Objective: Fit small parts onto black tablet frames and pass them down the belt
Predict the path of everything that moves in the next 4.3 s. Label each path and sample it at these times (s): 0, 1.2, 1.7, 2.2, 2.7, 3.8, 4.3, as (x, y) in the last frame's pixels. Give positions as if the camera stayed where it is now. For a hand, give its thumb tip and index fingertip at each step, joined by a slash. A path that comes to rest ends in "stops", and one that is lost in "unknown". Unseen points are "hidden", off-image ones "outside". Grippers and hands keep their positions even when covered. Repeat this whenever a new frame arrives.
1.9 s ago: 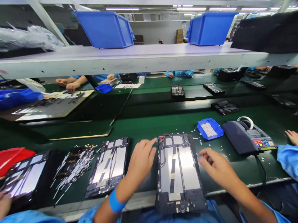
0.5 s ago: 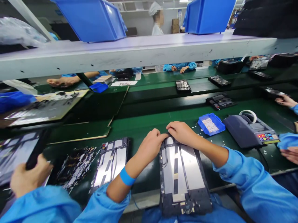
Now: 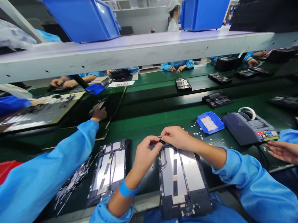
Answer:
left hand: (159, 142)/(159, 140) (161, 141)/(158, 137) (158, 142)/(154, 138) (159, 145)/(157, 140) (159, 145)/(154, 138) (154, 146)/(161, 139) (151, 139)/(158, 136)
right hand: (164, 138)/(161, 140) (179, 134)/(177, 136) (197, 125)/(196, 127) (166, 142)/(165, 145) (201, 123)/(202, 127) (163, 136)/(166, 139) (168, 143)/(162, 144)

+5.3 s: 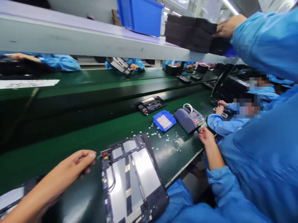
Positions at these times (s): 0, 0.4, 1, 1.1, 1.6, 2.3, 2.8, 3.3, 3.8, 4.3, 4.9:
black tablet frame with silver panels: (130, 183) (130, 183) (130, 183) (130, 183) (130, 183) (130, 183) (130, 183) (130, 183) (117, 199) (60, 219) outside
small piece of tape: (200, 129) (140, 142) (98, 161) (103, 159) hidden hidden hidden hidden hidden hidden hidden
left hand: (100, 152)/(97, 158) (118, 157)/(118, 147) (96, 163)/(98, 160) (99, 162)/(101, 157) (109, 157)/(109, 160) (109, 154)/(112, 157) (112, 155)/(108, 151) (106, 162)/(102, 153) (93, 200)/(90, 176) unknown
right hand: (202, 124)/(206, 130) (144, 144)/(146, 145) (127, 150)/(122, 151) (124, 153)/(118, 155) (127, 150)/(117, 153) (124, 152)/(118, 153) (126, 150)/(119, 153) (133, 141)/(123, 141) (144, 168)/(138, 145) (142, 151)/(136, 146) (129, 150)/(122, 151)

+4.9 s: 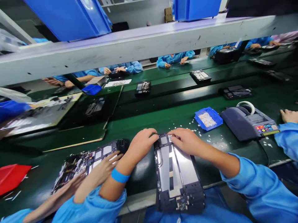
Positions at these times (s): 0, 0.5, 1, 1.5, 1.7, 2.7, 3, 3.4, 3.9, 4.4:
left hand: (152, 138)/(157, 140) (155, 142)/(155, 139) (154, 142)/(155, 144) (154, 144)/(155, 146) (152, 142)/(152, 144) (154, 144)/(156, 144) (154, 144)/(155, 144) (155, 144)/(155, 144) (155, 145)/(157, 144) (152, 143)/(152, 144)
right hand: (171, 137)/(165, 136) (160, 138)/(158, 141) (158, 139)/(158, 141) (159, 140)/(158, 142) (193, 119)/(193, 122) (161, 142)/(159, 145) (161, 141)/(159, 145) (162, 143)/(159, 145) (163, 143)/(161, 145) (201, 117)/(202, 121)

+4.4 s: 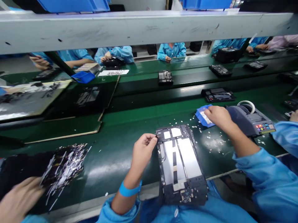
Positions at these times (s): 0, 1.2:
right hand: (204, 114)/(205, 118) (164, 134)/(161, 135)

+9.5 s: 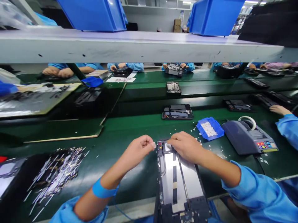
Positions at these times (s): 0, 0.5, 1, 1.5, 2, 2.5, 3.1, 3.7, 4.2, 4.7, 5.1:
black tablet frame with silver panels: (182, 183) (182, 183) (182, 183) (182, 183) (182, 183) (182, 183) (182, 183) (182, 183) (176, 180) (103, 169) (101, 171)
black tablet frame with silver panels: (177, 113) (177, 113) (177, 113) (177, 113) (177, 113) (177, 113) (177, 113) (177, 113) (177, 113) (153, 116) (148, 113)
small piece of tape: (154, 145) (157, 144) (161, 143) (163, 142) (164, 142) hidden hidden hidden hidden hidden hidden
left hand: (154, 144)/(152, 148) (158, 153)/(160, 155) (159, 146)/(159, 150) (165, 142)/(162, 146) (162, 142)/(161, 146) (161, 143)/(160, 146) (161, 144)/(158, 144) (163, 146)/(159, 142) (159, 164)/(154, 147) (94, 158)/(91, 152) (139, 127)/(141, 131)
right hand: (174, 144)/(167, 143) (171, 145)/(165, 143) (173, 146)/(167, 144) (172, 145)/(167, 143) (172, 145)/(167, 143) (172, 145)/(167, 144) (173, 146)/(168, 144) (174, 142)/(167, 141) (191, 161)/(185, 146) (165, 112)/(166, 113) (154, 112)/(154, 112)

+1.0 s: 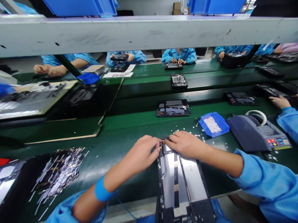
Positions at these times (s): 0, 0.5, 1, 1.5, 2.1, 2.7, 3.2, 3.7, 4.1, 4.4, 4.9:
black tablet frame with silver panels: (183, 181) (183, 181) (183, 181) (183, 181) (183, 181) (183, 181) (178, 184) (103, 170) (96, 178) stops
black tablet frame with silver panels: (173, 108) (173, 108) (173, 108) (173, 108) (173, 108) (173, 108) (173, 108) (153, 112) (147, 110) (167, 144) (181, 178)
left hand: (159, 147)/(159, 151) (165, 142)/(162, 146) (162, 142)/(161, 145) (161, 142)/(160, 145) (162, 143)/(158, 143) (164, 146)/(159, 141) (159, 166)/(153, 147) (92, 159)/(90, 153) (136, 127)/(139, 130) (150, 152)/(151, 145) (164, 186)/(160, 164)
right hand: (174, 145)/(167, 143) (173, 144)/(168, 142) (173, 144)/(168, 143) (173, 144)/(168, 143) (174, 145)/(168, 143) (175, 142)/(167, 140) (194, 163)/(187, 146) (165, 108)/(166, 109) (153, 109)/(153, 109) (207, 166)/(186, 141) (202, 184)/(197, 156)

